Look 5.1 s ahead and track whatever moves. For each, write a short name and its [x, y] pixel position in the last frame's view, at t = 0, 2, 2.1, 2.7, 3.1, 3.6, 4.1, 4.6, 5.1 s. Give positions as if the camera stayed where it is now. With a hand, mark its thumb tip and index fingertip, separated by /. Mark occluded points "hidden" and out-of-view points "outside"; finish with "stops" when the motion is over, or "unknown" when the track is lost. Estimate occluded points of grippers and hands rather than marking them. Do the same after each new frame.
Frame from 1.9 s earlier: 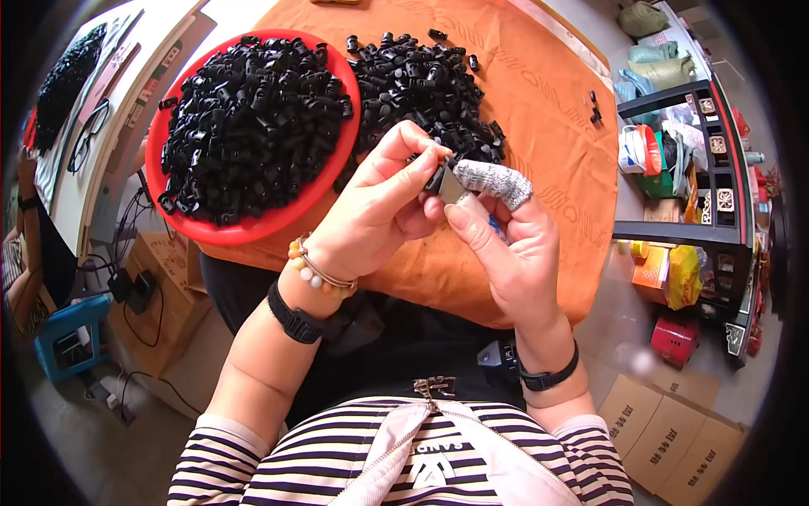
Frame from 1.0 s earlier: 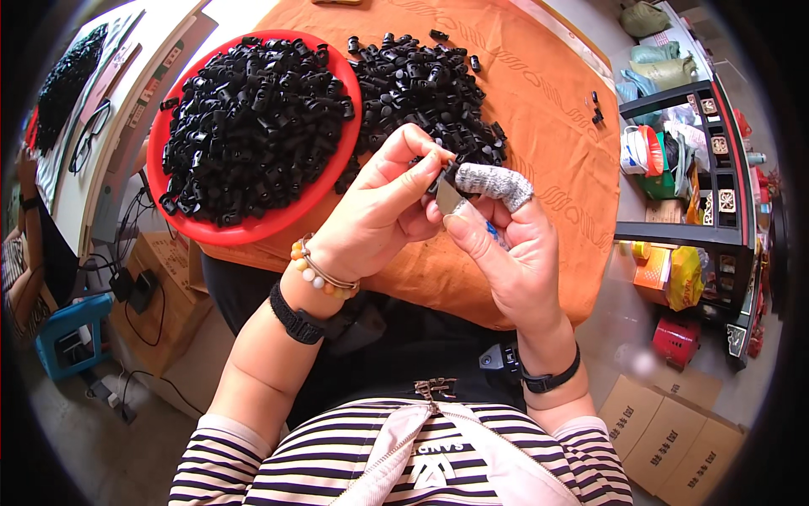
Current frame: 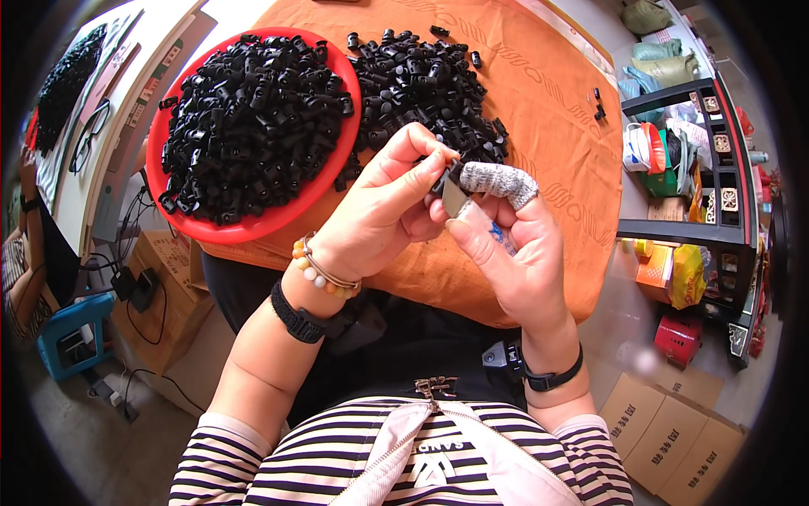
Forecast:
small utility knife with white and blue handle: [471, 213] [480, 206] [484, 205] [516, 174] [510, 170] [404, 95] [473, 85] [500, 219] [536, 193]
left hand: [433, 159]/[443, 160] [437, 157]/[447, 165] [437, 157]/[448, 166] [444, 160]/[455, 171] [434, 145]/[444, 154] [420, 151]/[429, 153] [428, 147]/[434, 154] [399, 134]/[408, 135] [429, 157]/[432, 162]
right hand: [463, 222]/[473, 178] [473, 221]/[478, 175] [476, 222]/[481, 174] [489, 164]/[490, 131] [477, 169]/[478, 129] [376, 106]/[379, 67] [440, 75]/[436, 57] [462, 214]/[490, 171] [494, 193]/[523, 137]

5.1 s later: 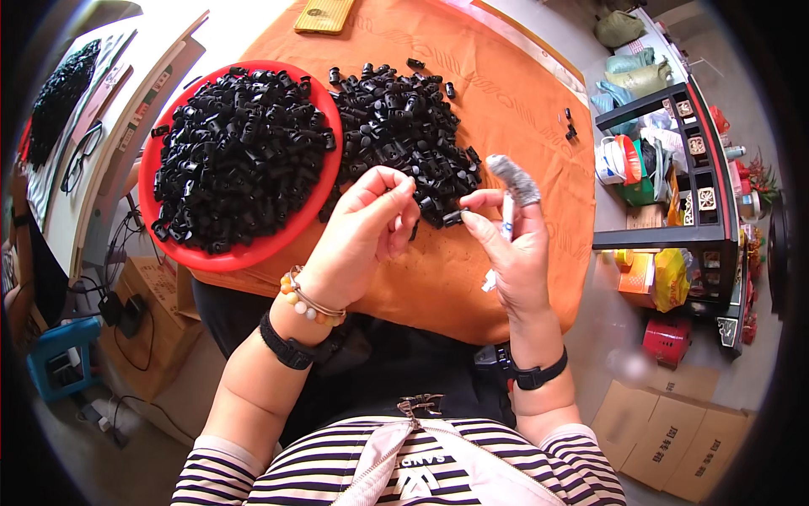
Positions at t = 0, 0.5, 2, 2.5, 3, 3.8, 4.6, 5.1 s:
small utility knife with white and blue handle: [508, 215] [507, 215] [450, 237] [445, 233] [441, 232] [443, 235] [445, 236] [451, 230]
small black plastic part: [453, 218] [449, 222] [425, 197] [420, 195] [417, 193] [420, 194] [422, 198] [419, 206]
left hand: [406, 188]/[409, 192] [430, 204]/[443, 211] [413, 181]/[423, 184] [408, 178]/[418, 181] [403, 183]/[411, 182] [410, 183]/[419, 184] [411, 184]/[421, 188] [413, 188]/[421, 195]
right hand: [468, 218]/[494, 164] [471, 218]/[496, 151] [438, 241]/[445, 201] [433, 238]/[443, 195] [430, 239]/[431, 196] [433, 242]/[437, 199] [436, 243]/[436, 203] [442, 240]/[441, 202]

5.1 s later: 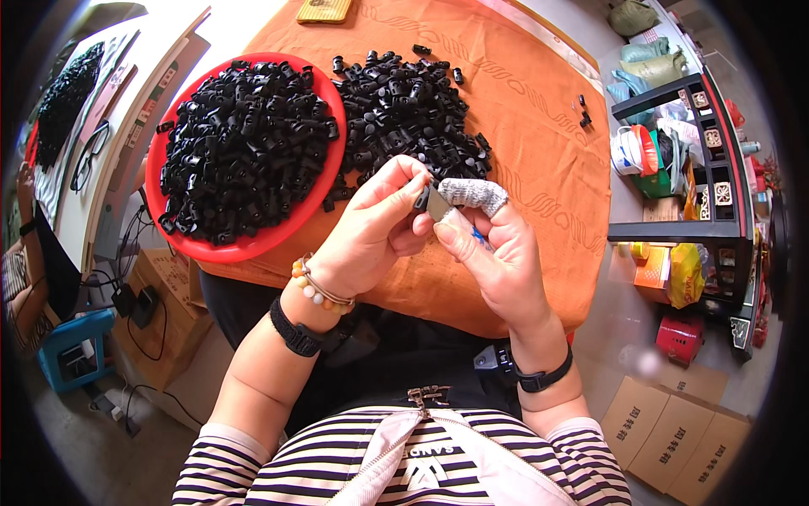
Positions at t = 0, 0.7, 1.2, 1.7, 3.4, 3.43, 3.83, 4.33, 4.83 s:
small utility knife with white and blue handle: [456, 220] [452, 231] [454, 224] [449, 231] [487, 184] [488, 179] [469, 163] [310, 83] [490, 109]
small black plastic part: [423, 195] [427, 194] [421, 198] [424, 195] [425, 195] [426, 193] [420, 188] [275, 120] hidden
right hand: [447, 230]/[446, 190] [439, 242]/[443, 194] [445, 234]/[446, 193] [441, 241]/[442, 196] [440, 183]/[450, 140] [443, 179]/[450, 140] [430, 170]/[430, 141] [282, 112]/[300, 74] [466, 90]/[463, 73]

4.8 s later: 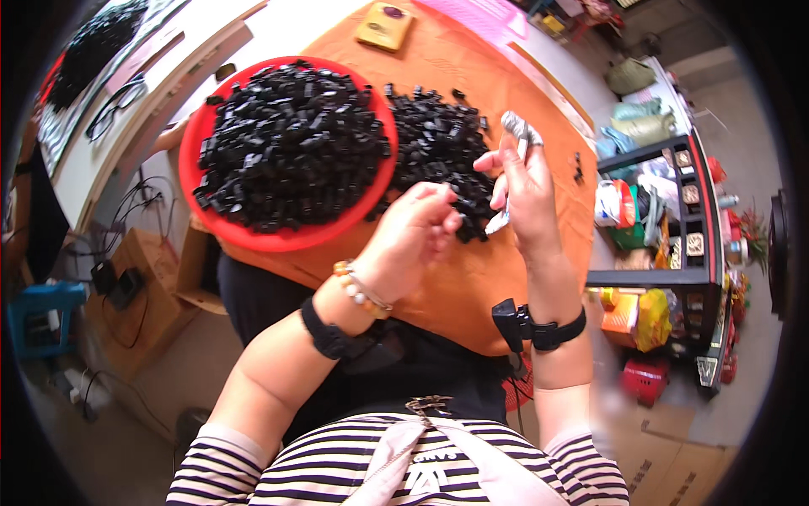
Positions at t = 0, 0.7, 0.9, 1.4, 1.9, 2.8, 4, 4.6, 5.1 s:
small utility knife with white and blue handle: [520, 158] [504, 243] [520, 247] [507, 251] [490, 245] [487, 252] [485, 252] [495, 243] [484, 252]
small black plastic part: hidden [479, 229] [491, 231] [472, 230] [466, 217] [478, 227] stops
left hand: [449, 194]/[451, 202] [445, 200]/[447, 199] [456, 210]/[457, 207] [469, 213]/[474, 218] [460, 204]/[470, 207] [469, 206]/[473, 211] stops
right hand: [506, 140]/[501, 125] [484, 240]/[499, 213] [494, 240]/[512, 212] [477, 244]/[496, 209] [490, 242]/[494, 215] [478, 254]/[489, 219] [476, 253]/[487, 221] [488, 244]/[493, 217] [475, 256]/[483, 219]

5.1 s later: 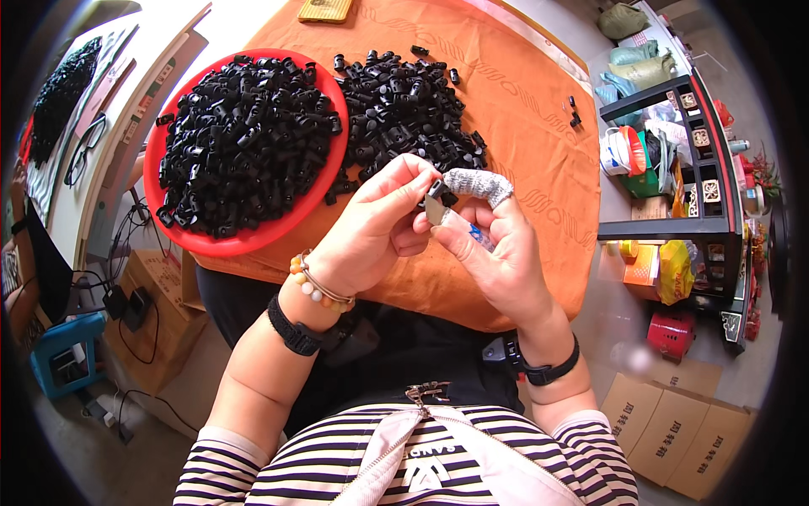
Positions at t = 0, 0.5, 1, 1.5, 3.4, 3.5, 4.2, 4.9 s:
small utility knife with white and blue handle: [455, 223] [464, 204] [486, 159] [448, 124] [478, 204] [478, 204] [494, 216] [474, 222]
small black plastic part: [439, 192] [427, 194] [425, 186] [404, 150] hidden hidden hidden hidden
left hand: [423, 172]/[433, 181] [421, 173]/[430, 183] [417, 166]/[427, 175] [384, 153]/[399, 156] [400, 160]/[406, 161] [399, 160]/[406, 161] [439, 186]/[455, 194] [433, 177]/[457, 169]
right hand: [443, 229]/[451, 183] [454, 206]/[451, 178] [455, 147]/[461, 120] [413, 140]/[406, 110] [462, 206]/[479, 167] [462, 206]/[479, 167] [468, 221]/[493, 148] [464, 228]/[471, 168]

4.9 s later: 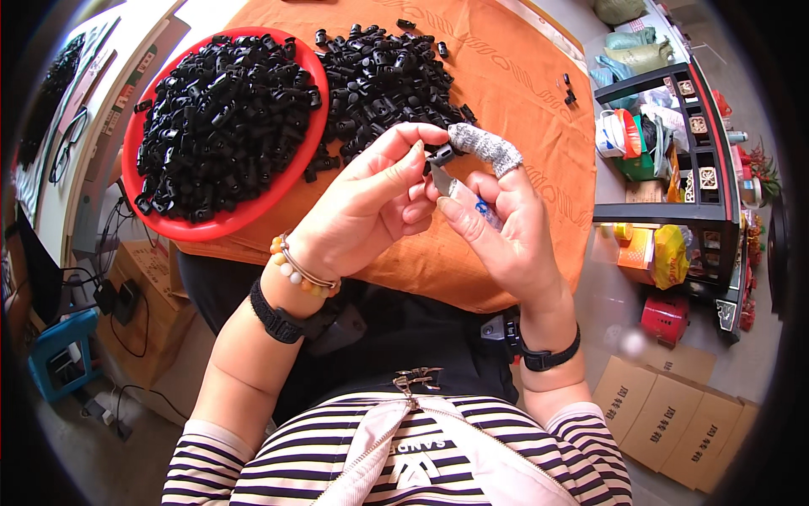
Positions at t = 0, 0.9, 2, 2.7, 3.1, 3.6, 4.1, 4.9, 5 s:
small utility knife with white and blue handle: [464, 196] [461, 193] [458, 191] [468, 154] [479, 139] [494, 148] [479, 181] [473, 180] [489, 180]
small black plastic part: [441, 154] [439, 157] hidden [429, 158] [430, 159] [420, 138] hidden hidden hidden
right hand: [452, 202]/[460, 140] [444, 195]/[454, 153] [446, 196]/[454, 148] [448, 160]/[463, 113] [452, 139]/[468, 100] [466, 143]/[480, 105] [450, 183]/[459, 150] [442, 186]/[465, 140] [452, 183]/[478, 134]

